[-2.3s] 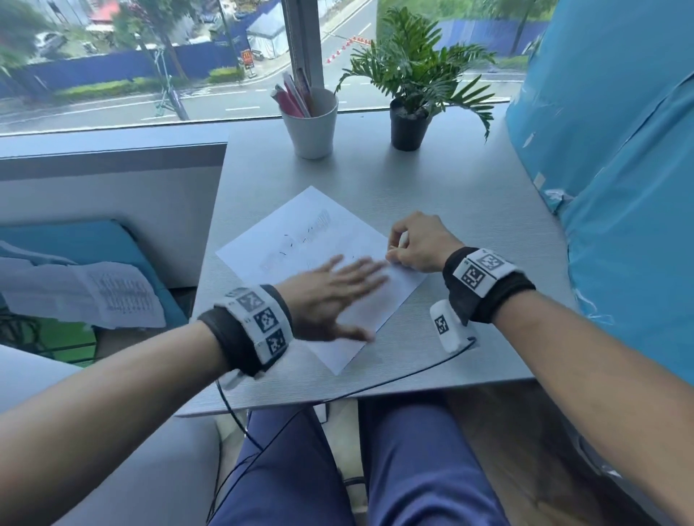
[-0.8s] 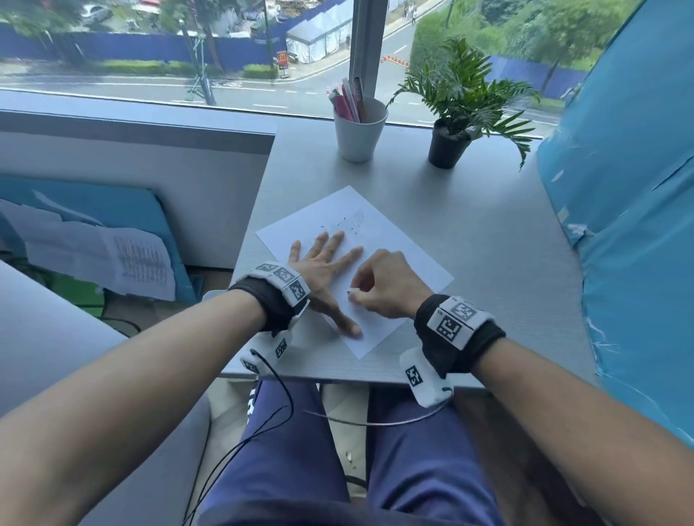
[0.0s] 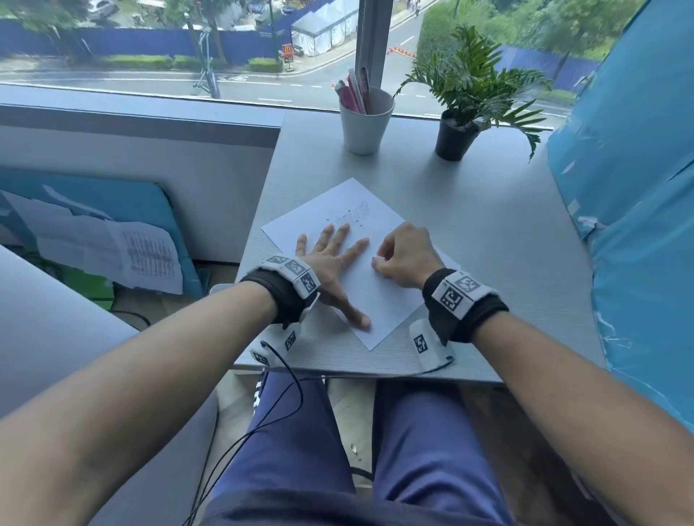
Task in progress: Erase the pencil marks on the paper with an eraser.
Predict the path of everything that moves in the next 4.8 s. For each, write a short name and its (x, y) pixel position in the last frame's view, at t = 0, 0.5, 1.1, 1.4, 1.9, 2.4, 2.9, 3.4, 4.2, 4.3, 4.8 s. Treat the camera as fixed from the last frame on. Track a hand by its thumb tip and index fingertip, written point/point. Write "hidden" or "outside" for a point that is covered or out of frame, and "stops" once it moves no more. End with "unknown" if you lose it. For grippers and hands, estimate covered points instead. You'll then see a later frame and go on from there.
small white eraser: (375, 260) (369, 271) (371, 267) (373, 258) (370, 270) (423, 244) (419, 247) (407, 223) (402, 220) (385, 242) (401, 222)
left hand: (369, 328)/(366, 236) (368, 328)/(365, 237) (369, 328)/(366, 237) (371, 327)/(367, 237) (368, 328)/(368, 238) (381, 299)/(379, 248) (359, 262)/(351, 208) (391, 280)/(385, 223) (389, 282)/(387, 215) stops
right hand: (375, 261)/(380, 266) (371, 272)/(377, 276) (372, 268)/(377, 270) (372, 260)/(377, 263) (370, 273)/(374, 275) (409, 256)/(413, 254) (410, 254)/(413, 254) (407, 229)/(407, 228) (402, 223)/(404, 224) (387, 245)/(390, 247) (400, 226)/(401, 227)

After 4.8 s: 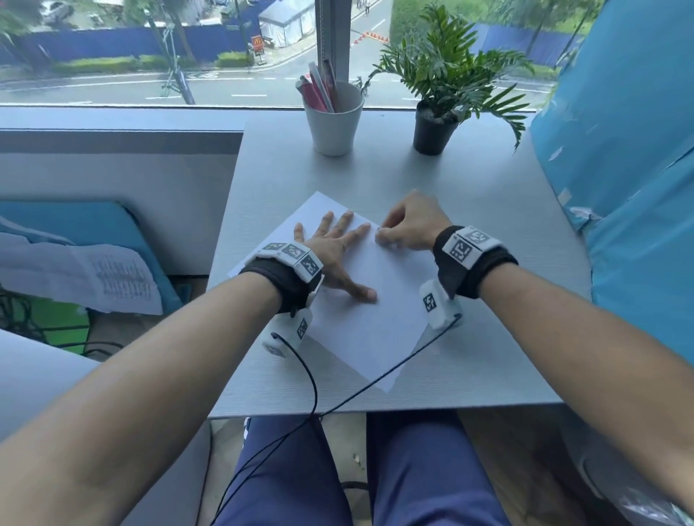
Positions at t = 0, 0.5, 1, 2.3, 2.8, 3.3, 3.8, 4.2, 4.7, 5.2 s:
small white eraser: (381, 232) (362, 271) (378, 236) (354, 261) (361, 241) (372, 225) (425, 258) (432, 250) (432, 250) (417, 258)
left hand: (375, 300)/(366, 222) (373, 301)/(366, 222) (376, 301)/(367, 222) (376, 299)/(364, 219) (376, 299)/(357, 217) (376, 300)/(358, 219) (375, 295)/(356, 220) (391, 291)/(395, 243) (387, 298)/(388, 248) (361, 330)/(339, 244)
right hand: (380, 237)/(382, 237) (368, 274)/(372, 277) (377, 241)/(380, 241) (362, 265)/(365, 265) (364, 245)/(368, 246) (369, 230)/(376, 231) (420, 264)/(426, 262) (421, 263)/(423, 261) (420, 263)/(423, 261) (419, 260)/(416, 261)

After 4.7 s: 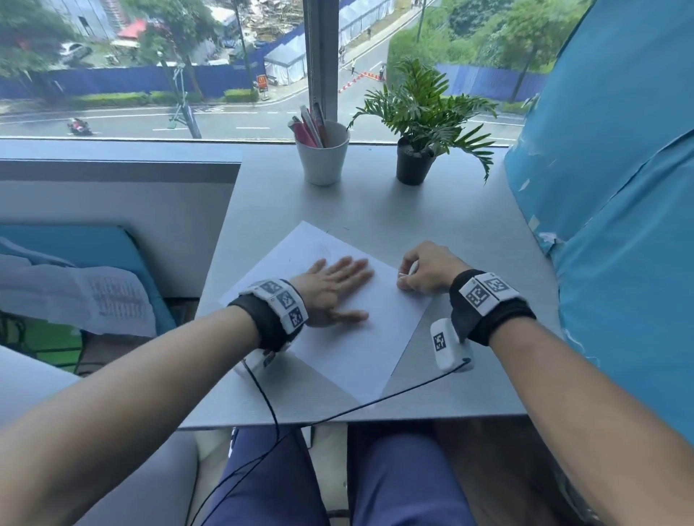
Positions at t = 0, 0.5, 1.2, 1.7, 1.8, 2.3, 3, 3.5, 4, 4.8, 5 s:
small white eraser: (410, 270) (396, 278) (335, 274) (339, 274) (336, 276) (343, 277) (349, 275) (338, 307) (396, 275) (326, 293) (318, 289)
left hand: (367, 315)/(370, 269) (342, 344)/(324, 265) (344, 346)/(325, 263) (347, 347)/(328, 264) (347, 347)/(328, 265) (348, 347)/(331, 266) (349, 349)/(333, 268) (351, 349)/(334, 267) (336, 318)/(307, 260) (328, 353)/(308, 271) (328, 356)/(308, 271)
right hand: (399, 283)/(402, 281) (397, 279)/(395, 281) (334, 275)/(337, 277) (338, 278)/(343, 278) (336, 279)/(341, 282) (341, 282)/(345, 281) (346, 280)/(352, 278) (339, 309)/(341, 307) (381, 285)/(388, 283) (328, 295)/(330, 292) (316, 290)/(321, 288)

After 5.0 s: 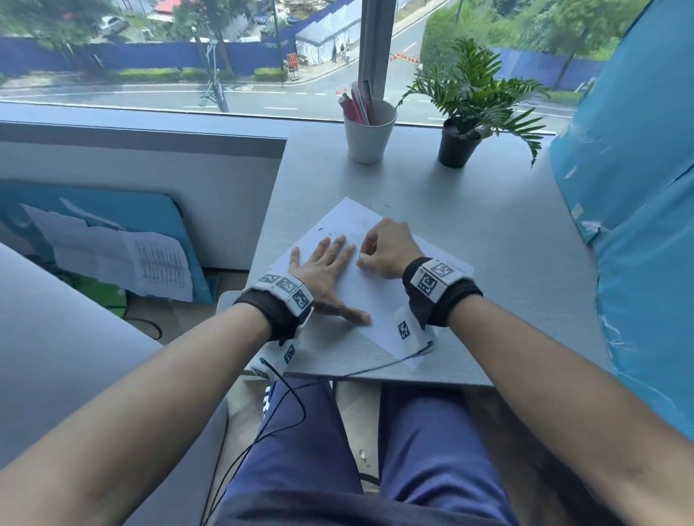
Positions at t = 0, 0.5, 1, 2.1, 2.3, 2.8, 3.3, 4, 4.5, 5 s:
small white eraser: (361, 259) (366, 254) (350, 280) (371, 259) (369, 267) (363, 285) (401, 250) (435, 267) stops
left hand: (370, 320)/(351, 243) (371, 321)/(352, 243) (369, 321)/(351, 242) (371, 326)/(362, 250) (371, 326)/(363, 250) (371, 325)/(363, 249) (372, 324)/(364, 249) (404, 359)/(430, 326) (384, 291)/(387, 248) (369, 310)/(358, 240)
right hand: (359, 260)/(364, 259) (364, 256)/(367, 256) (354, 284)/(360, 287) (367, 266)/(371, 263) (367, 272)/(371, 269) (363, 288)/(369, 286) (399, 255)/(406, 255) (430, 269)/(436, 271) (432, 270)/(436, 272) (430, 272)/(432, 268)

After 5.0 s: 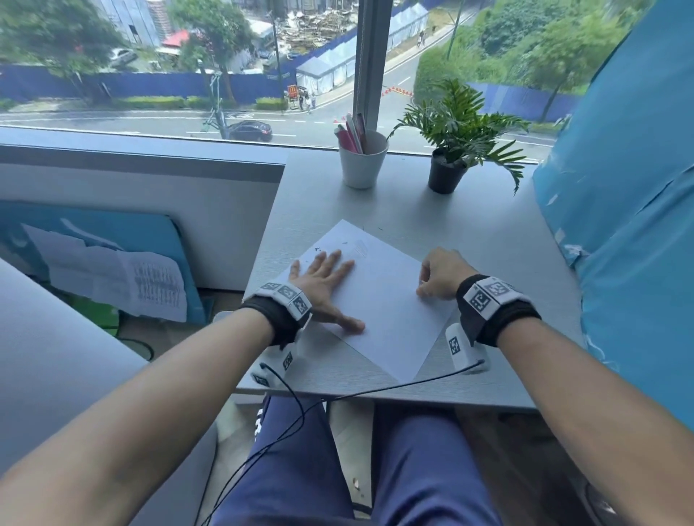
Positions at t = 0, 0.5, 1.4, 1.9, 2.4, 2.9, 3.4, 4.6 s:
white sheet of paper with pencil marks: (367, 296) (366, 294) (366, 294) (366, 294) (388, 296) (391, 297) (390, 297) (400, 295)
small white eraser: (421, 289) (353, 289) (368, 286) (426, 269) (443, 268) (426, 280) (425, 280) (379, 292)
left hand: (362, 329)/(351, 261) (364, 330)/(351, 259) (366, 330)/(353, 260) (388, 385)/(407, 336) (361, 354)/(371, 299) (339, 305)/(329, 263) (358, 296)/(355, 258) (360, 331)/(366, 261)
right hand: (420, 292)/(422, 288) (357, 290)/(360, 290) (367, 292)/(371, 289) (407, 282)/(416, 280) (431, 280)/(436, 278) (423, 289)/(422, 282) (424, 293)/(427, 288) (380, 299)/(380, 294)

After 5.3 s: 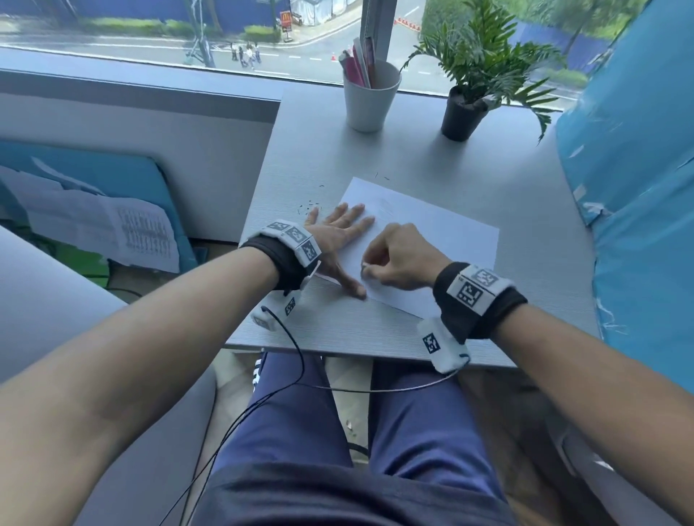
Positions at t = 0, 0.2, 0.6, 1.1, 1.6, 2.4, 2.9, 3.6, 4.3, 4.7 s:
small white eraser: (365, 268) (376, 252) (374, 258) (361, 269) (365, 261) (378, 234) (368, 246) (361, 249) (359, 242) (373, 217)
right hand: (369, 268)/(367, 270) (377, 255)/(377, 256) (377, 258)/(376, 258) (366, 271)/(368, 274) (371, 262)/(375, 265) (378, 239)/(381, 239) (371, 247)/(373, 246) (366, 249)/(374, 250) (364, 243)/(368, 243) (372, 222)/(376, 222)

